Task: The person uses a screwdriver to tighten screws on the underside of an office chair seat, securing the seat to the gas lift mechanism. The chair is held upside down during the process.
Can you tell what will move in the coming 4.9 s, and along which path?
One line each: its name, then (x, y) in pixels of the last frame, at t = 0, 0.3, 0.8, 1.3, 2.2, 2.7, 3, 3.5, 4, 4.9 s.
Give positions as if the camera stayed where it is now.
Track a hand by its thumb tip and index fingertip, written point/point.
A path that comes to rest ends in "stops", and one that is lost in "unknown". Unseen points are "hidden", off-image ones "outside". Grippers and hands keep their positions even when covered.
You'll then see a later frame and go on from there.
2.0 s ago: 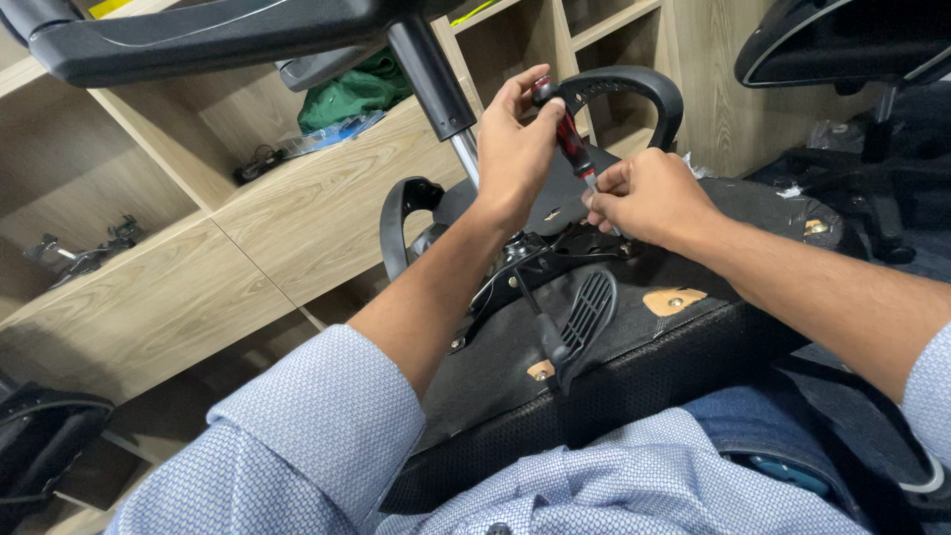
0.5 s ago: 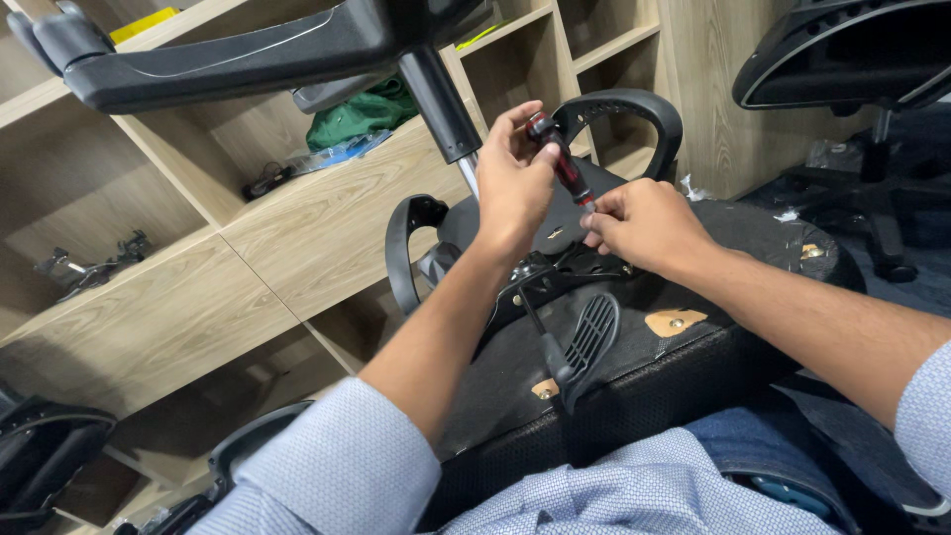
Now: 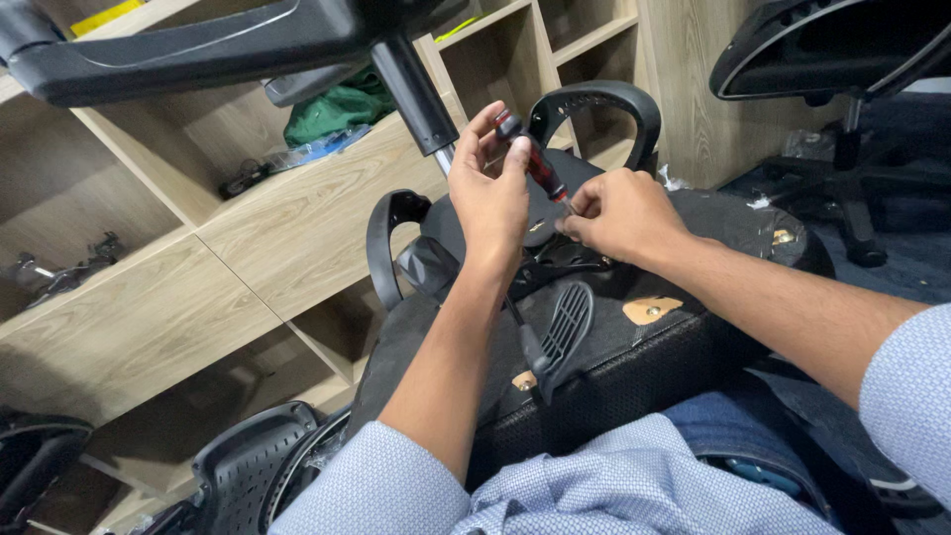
left hand: (523, 141)/(501, 104) (538, 142)/(503, 114) (554, 115)/(519, 88) (555, 123)/(522, 90) (532, 130)/(505, 95) (542, 134)/(512, 90) (546, 142)/(509, 102) (554, 134)/(514, 100) (558, 134)/(514, 98) (532, 129)/(502, 86)
right hand: (563, 228)/(576, 222) (568, 221)/(568, 222) (573, 236)/(573, 238) (586, 256)/(587, 244) (585, 255)/(578, 244) (595, 262)/(594, 246) (594, 261)/(586, 247) (597, 262)/(596, 250) (591, 258)/(597, 245) (583, 256)/(584, 245)

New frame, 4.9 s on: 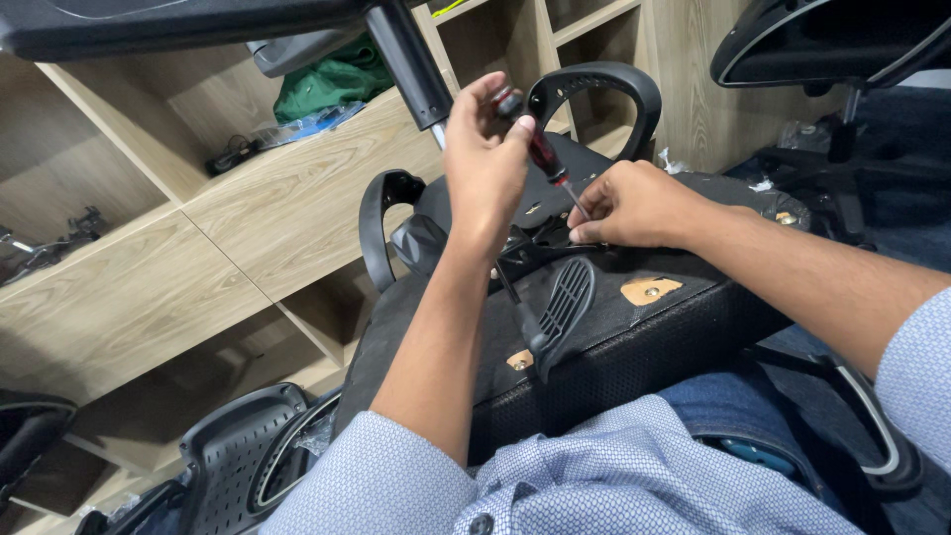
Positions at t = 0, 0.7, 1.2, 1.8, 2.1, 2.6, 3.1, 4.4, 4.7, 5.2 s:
left hand: (533, 105)/(503, 58) (536, 116)/(514, 79) (536, 121)/(510, 78) (540, 126)/(517, 69) (546, 124)/(509, 89) (537, 131)/(497, 96) (531, 139)/(505, 87) (546, 121)/(520, 79) (539, 126)/(506, 89) (546, 124)/(532, 69)
right hand: (581, 240)/(582, 228) (583, 231)/(575, 218) (581, 230)/(584, 220) (581, 228)/(589, 219) (580, 227)/(587, 216) (583, 222)/(577, 212) (575, 221)/(570, 207) (576, 215)/(574, 215) (571, 225)/(577, 221) (587, 235)/(586, 224)

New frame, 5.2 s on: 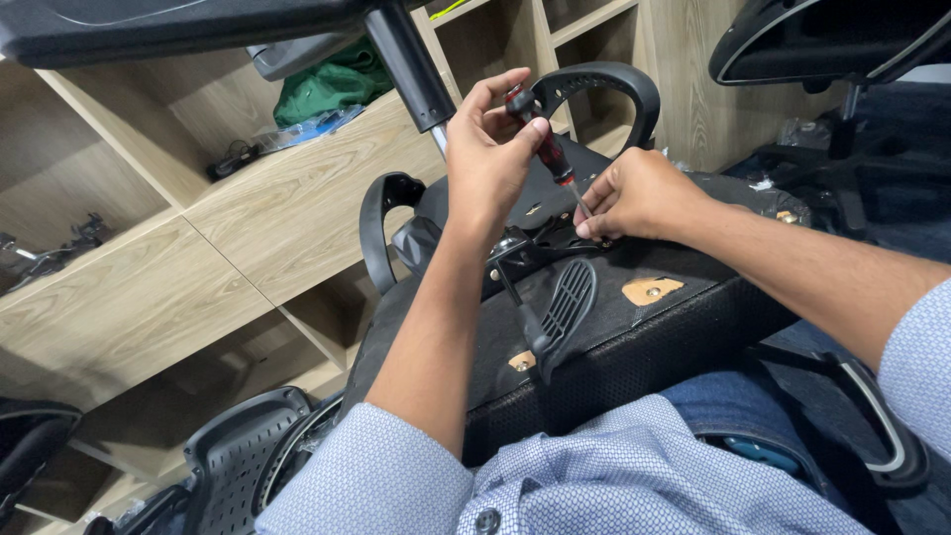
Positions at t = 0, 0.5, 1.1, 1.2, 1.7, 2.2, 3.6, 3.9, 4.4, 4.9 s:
red and black screwdriver: (556, 160) (558, 160) (582, 177) (589, 178) (588, 174) (589, 178) (560, 107) (583, 192) (589, 182) (584, 181)
left hand: (543, 123)/(527, 68) (543, 136)/(516, 89) (603, 180)/(599, 184) (606, 186)/(602, 181) (634, 270)/(629, 246) (647, 292)/(632, 260) (650, 297)/(645, 275) stops
right hand: (586, 234)/(585, 223) (585, 230)/(587, 222) (560, 122)/(561, 121) (540, 124)/(550, 93) (548, 111)/(543, 75) (529, 119)/(545, 84) (512, 96)/(543, 85) (507, 119)/(516, 101) (511, 108)/(522, 100) (525, 93)/(521, 93)

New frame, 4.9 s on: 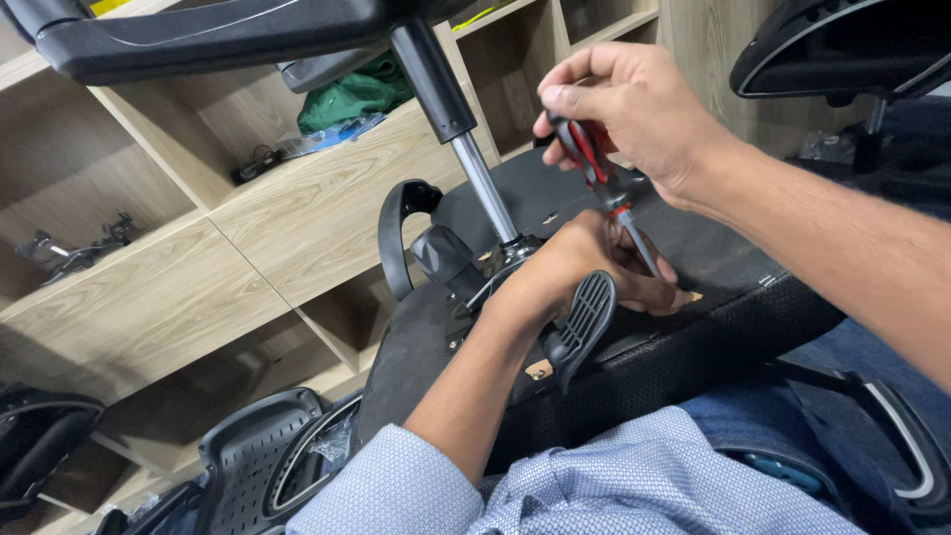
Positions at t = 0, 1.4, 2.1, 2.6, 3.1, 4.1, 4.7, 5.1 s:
right hand: (549, 100)/(545, 99) (528, 100)/(537, 101) (536, 96)/(546, 92) (534, 99)/(545, 96) (534, 104)/(553, 91) (552, 77)/(552, 95) (544, 80)/(543, 99) (553, 82)/(549, 85)

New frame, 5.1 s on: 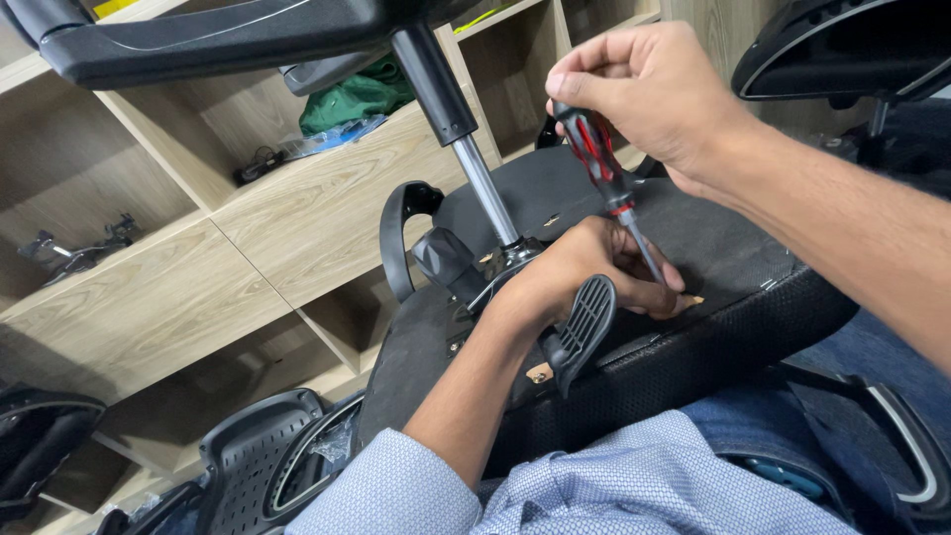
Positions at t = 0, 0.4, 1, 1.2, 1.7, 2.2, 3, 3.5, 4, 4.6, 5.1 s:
right hand: (554, 85)/(550, 88) (543, 91)/(556, 87) (542, 91)/(549, 88) (549, 89)/(548, 86) (539, 97)/(547, 98) (540, 93)/(545, 95) (532, 109)/(537, 109) (535, 105)/(534, 93) (526, 107)/(542, 99) (542, 84)/(540, 102) (539, 90)/(543, 83)

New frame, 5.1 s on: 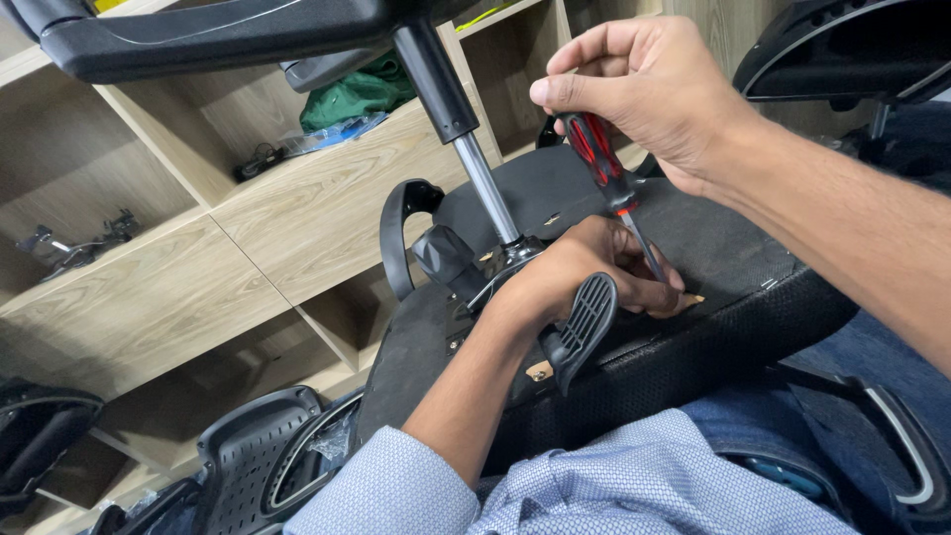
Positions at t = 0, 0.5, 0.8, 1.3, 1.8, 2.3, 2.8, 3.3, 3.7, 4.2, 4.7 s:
right hand: (543, 91)/(546, 85) (541, 103)/(551, 90) (550, 85)/(552, 97) (555, 84)/(551, 87) (551, 90)/(554, 82) (544, 94)/(552, 90) (547, 87)/(550, 91) (562, 74)/(553, 85) (548, 84)/(556, 83) stops

